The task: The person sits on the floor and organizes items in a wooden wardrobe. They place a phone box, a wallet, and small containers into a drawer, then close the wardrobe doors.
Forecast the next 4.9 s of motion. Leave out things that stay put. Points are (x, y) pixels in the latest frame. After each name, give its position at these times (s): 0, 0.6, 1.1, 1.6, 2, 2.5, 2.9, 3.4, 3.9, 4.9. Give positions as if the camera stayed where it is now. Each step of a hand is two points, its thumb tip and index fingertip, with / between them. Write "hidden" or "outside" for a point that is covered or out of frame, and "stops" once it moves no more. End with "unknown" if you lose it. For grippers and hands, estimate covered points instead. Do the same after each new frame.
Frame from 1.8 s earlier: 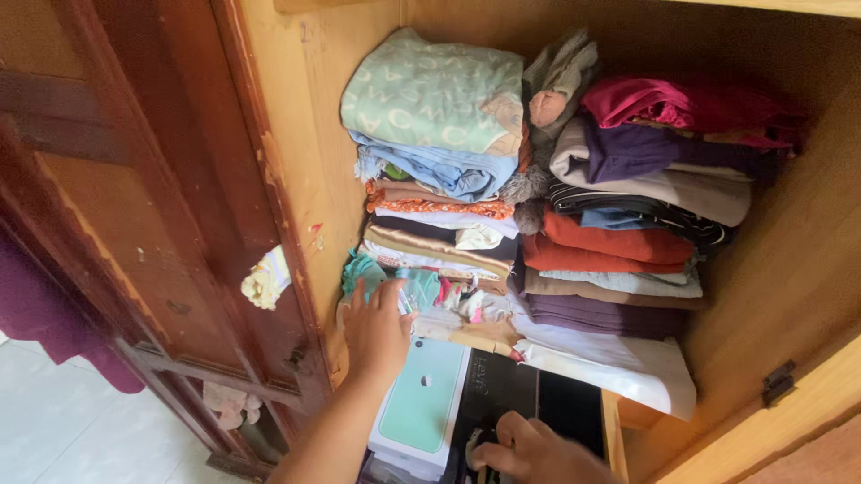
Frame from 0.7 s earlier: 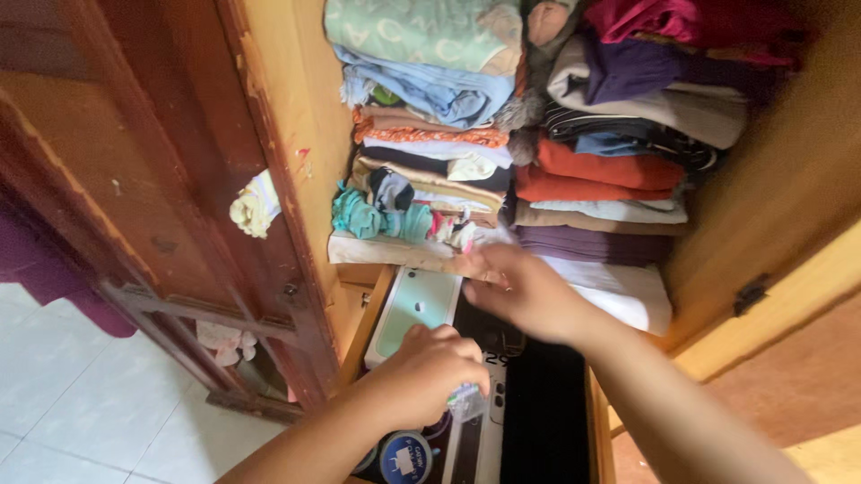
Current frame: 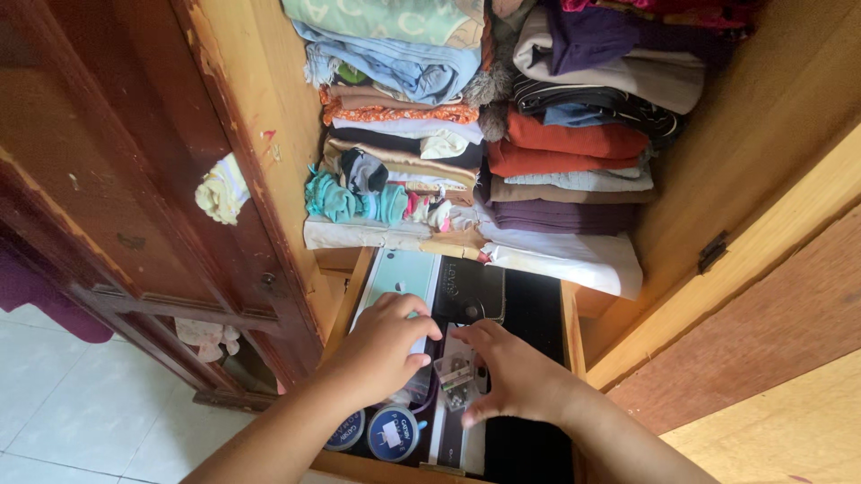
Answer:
small clear plastic box: (457, 376) (462, 384) (453, 390) (464, 387) (469, 391) (477, 394) (483, 381) (428, 354) (402, 346) (361, 328)
blue pomade jar: (342, 428) (342, 428) (342, 428) (342, 428) (342, 428) (342, 428) (342, 428) (342, 428) (368, 375) (358, 384)
blue pomade jar with white sticker: (393, 434) (393, 434) (393, 434) (393, 434) (393, 434) (393, 434) (393, 434) (393, 434) (393, 434) (462, 311)
left hand: (427, 363)/(435, 342) (455, 420)/(459, 353) (444, 428)/(443, 357) (456, 429)/(464, 374) (457, 435)/(455, 384) (462, 437)/(469, 377) (401, 346)/(401, 303) (383, 374)/(378, 344) (385, 412)/(382, 357) (377, 447)/(369, 387)
right hand: (462, 415)/(451, 335) (466, 368)/(457, 350) (467, 375)/(457, 367) (478, 381)/(469, 355) (469, 384)/(471, 341) (474, 385)/(470, 337) (468, 412)/(469, 356) (464, 389)/(414, 344) (453, 379)/(390, 343) (472, 324)/(490, 312)

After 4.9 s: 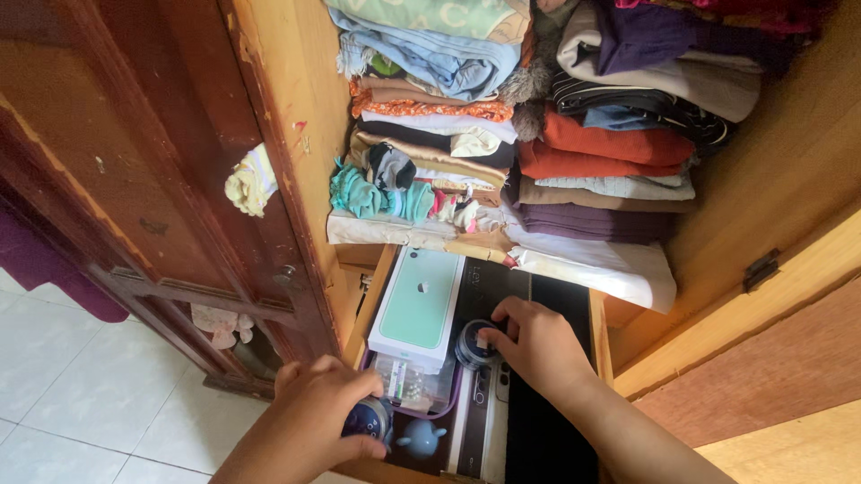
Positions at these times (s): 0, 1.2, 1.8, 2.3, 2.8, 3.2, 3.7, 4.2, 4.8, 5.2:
blue pomade jar: (366, 422) (454, 404) (459, 428) (452, 352) stops
blue pomade jar with white sticker: (478, 343) (459, 308) stops
wooden drawer: (478, 376) (478, 376) (478, 376) (478, 376) (478, 376) (478, 376) (467, 353) (458, 354) (442, 361) (428, 352)
left hand: (382, 466)/(375, 402) (456, 443)/(458, 400) (463, 433)/(461, 409) (441, 427)/(444, 405) (450, 431)/(445, 415) (438, 404)/(435, 375) (348, 304)/(369, 304) (355, 285)/(351, 287) (375, 322)/(336, 292) (396, 376)/(383, 295)
right hand: (482, 339)/(501, 327) (515, 361)/(517, 330) (455, 411)/(457, 339) (439, 344)/(432, 290) (441, 334)/(425, 302) (512, 306)/(508, 281) (598, 341)/(581, 343) (592, 333)/(589, 346) (426, 385)/(422, 321) (420, 396)/(434, 313)

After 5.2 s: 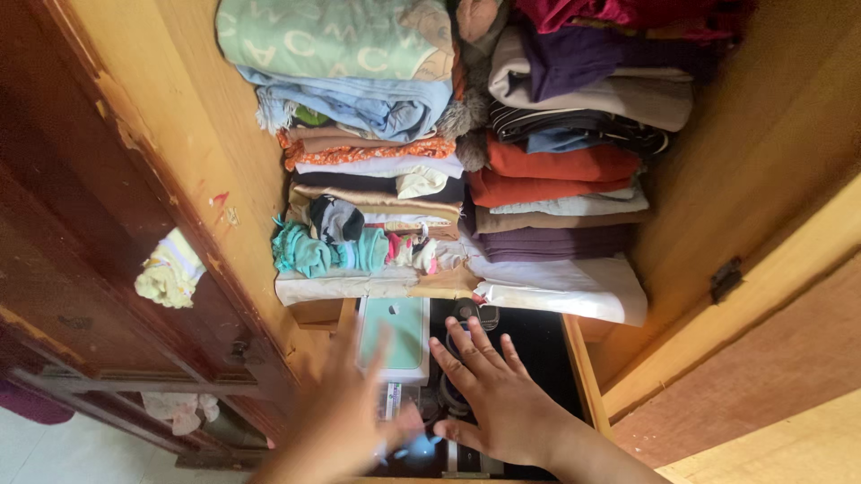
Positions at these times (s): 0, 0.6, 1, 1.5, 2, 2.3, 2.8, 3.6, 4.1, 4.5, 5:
blue pomade jar with white sticker: (460, 347) (460, 347) (460, 347) (460, 347) (460, 347) (460, 347) (463, 324) (469, 316) hidden hidden hidden
wooden drawer: (457, 397) (465, 403) (464, 405) (472, 418) (454, 414) (455, 415) (460, 393) (463, 378) (471, 359) (467, 376) (472, 383)
left hand: (404, 412)/(379, 327) outside/(424, 385) outside/(416, 440) (420, 474)/(397, 439) outside/(395, 393) outside/(394, 387) (426, 464)/(399, 394) (419, 441)/(393, 387) (407, 390)/(398, 358) (435, 432)/(406, 334) (436, 418)/(417, 298)
right hand: (436, 431)/(437, 340) outside/(444, 363) outside/(437, 352) (505, 483)/(448, 344) outside/(450, 356) outside/(444, 359) (444, 372)/(458, 310) (456, 342)/(461, 304) (449, 368)/(462, 295) (452, 369)/(444, 306) (465, 352)/(447, 320)

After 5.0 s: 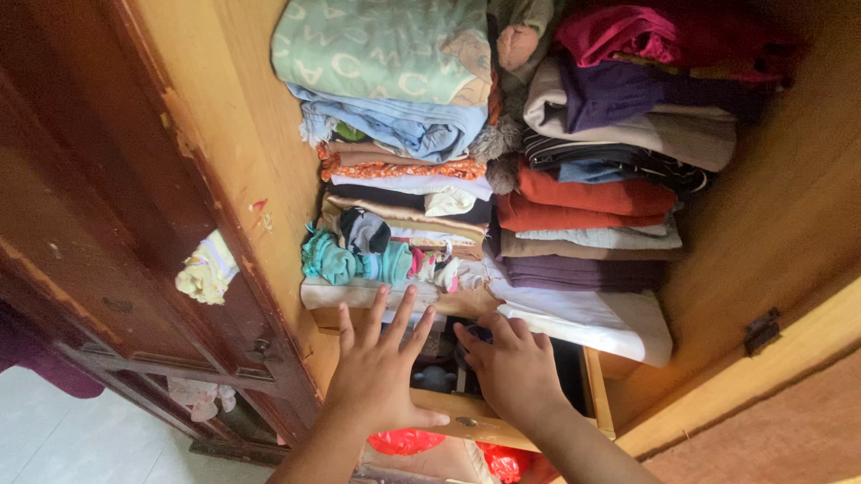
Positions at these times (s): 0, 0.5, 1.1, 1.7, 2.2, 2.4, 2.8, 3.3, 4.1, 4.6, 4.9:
blue pomade jar: (468, 350) (468, 350) (468, 350) (468, 350) (468, 350) (468, 350) (468, 350) (468, 350) (468, 350) (494, 391) (484, 381)
wooden drawer: (471, 386) (475, 380) (490, 364) (504, 361) (507, 369) (507, 363) (499, 353) (491, 367) (496, 380) (490, 399) (490, 399)
left hand: (441, 425)/(431, 305) (442, 421)/(429, 295) (456, 384)/(450, 276) (512, 379)/(519, 343) (479, 386)/(466, 288) (478, 381)/(470, 287) (474, 365)/(468, 284) (485, 383)/(465, 333) (484, 417)/(457, 384) (442, 382)/(434, 368) (414, 369)/(414, 346)
right hand: (475, 363)/(459, 331) (534, 446)/(547, 321) (549, 408)/(566, 292) (558, 405)/(560, 299) (553, 409)/(560, 300) (558, 398)/(561, 298) (550, 380)/(556, 293) (490, 392)/(521, 330) (507, 417)/(523, 348) (474, 397)/(477, 348) (462, 408)/(471, 349)

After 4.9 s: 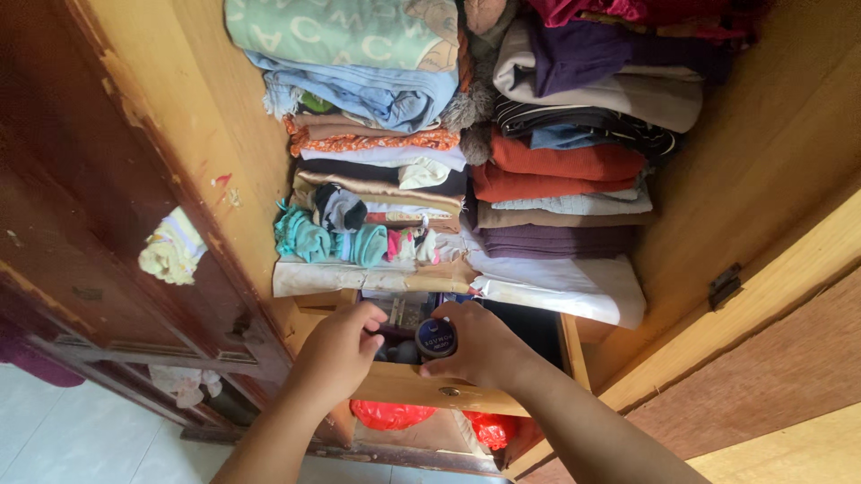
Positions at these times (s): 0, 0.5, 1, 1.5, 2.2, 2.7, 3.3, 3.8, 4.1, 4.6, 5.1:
blue pomade jar: (436, 337) (386, 332) (384, 333) (382, 310) (444, 240) (441, 241) (440, 238) (447, 234) stops
blue pomade jar with white sticker: (455, 300) (461, 302) (467, 303) (473, 305) (478, 252) (474, 251) (474, 241) (487, 236) stops
wooden drawer: (455, 358) (455, 358) (455, 358) (455, 358) (455, 358) (455, 358) (455, 358) (450, 319) (444, 324) (443, 315) (448, 312)
left hand: (382, 339)/(380, 318) (404, 351)/(389, 305) (406, 350)/(391, 306) (409, 328)/(381, 291) (441, 272)/(442, 247) (443, 273)/(437, 237) (442, 269)/(430, 217) (439, 364)/(411, 268) (436, 350)/(405, 260) (431, 327)/(410, 240) (438, 306)/(412, 243)
right hand: (426, 371)/(435, 317) (471, 325)/(445, 304) (450, 295)/(415, 274) (487, 333)/(464, 279) (479, 281)/(478, 235) (472, 282)/(473, 237) (478, 273)/(474, 227) (512, 367)/(537, 254) (508, 353)/(544, 257) (501, 327)/(537, 242) (501, 313)/(533, 243)

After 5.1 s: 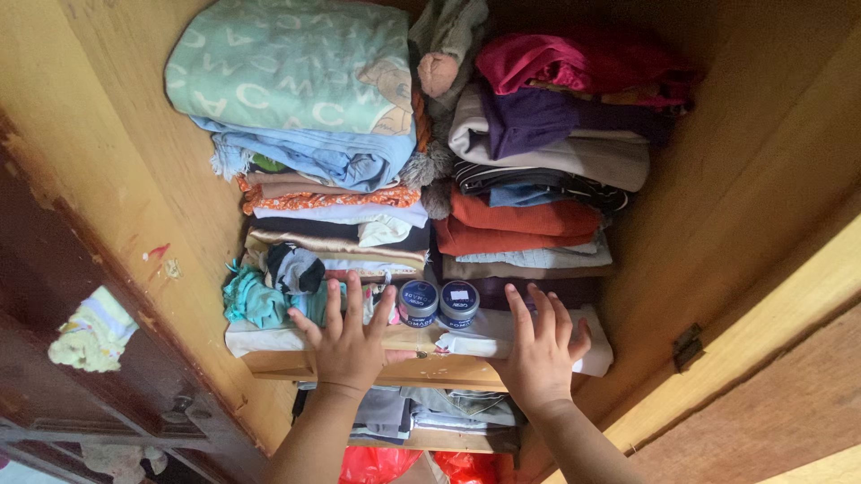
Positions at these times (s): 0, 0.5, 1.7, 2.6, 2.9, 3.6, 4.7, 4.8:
wooden drawer: (428, 370) (422, 371) outside outside outside outside hidden hidden
wooden wardrobe door: (780, 423) (780, 423) (780, 423) outside outside hidden (554, 238) (559, 233)
left hand: (418, 352)/(391, 288) (415, 354)/(396, 283) (487, 411)/(462, 320) outside outside outside (386, 264)/(381, 185) (380, 258)/(389, 167)
right hand: (483, 360)/(513, 289) (484, 360)/(519, 293) (533, 460)/(583, 391) outside outside outside (394, 288)/(408, 229) (400, 288)/(411, 222)

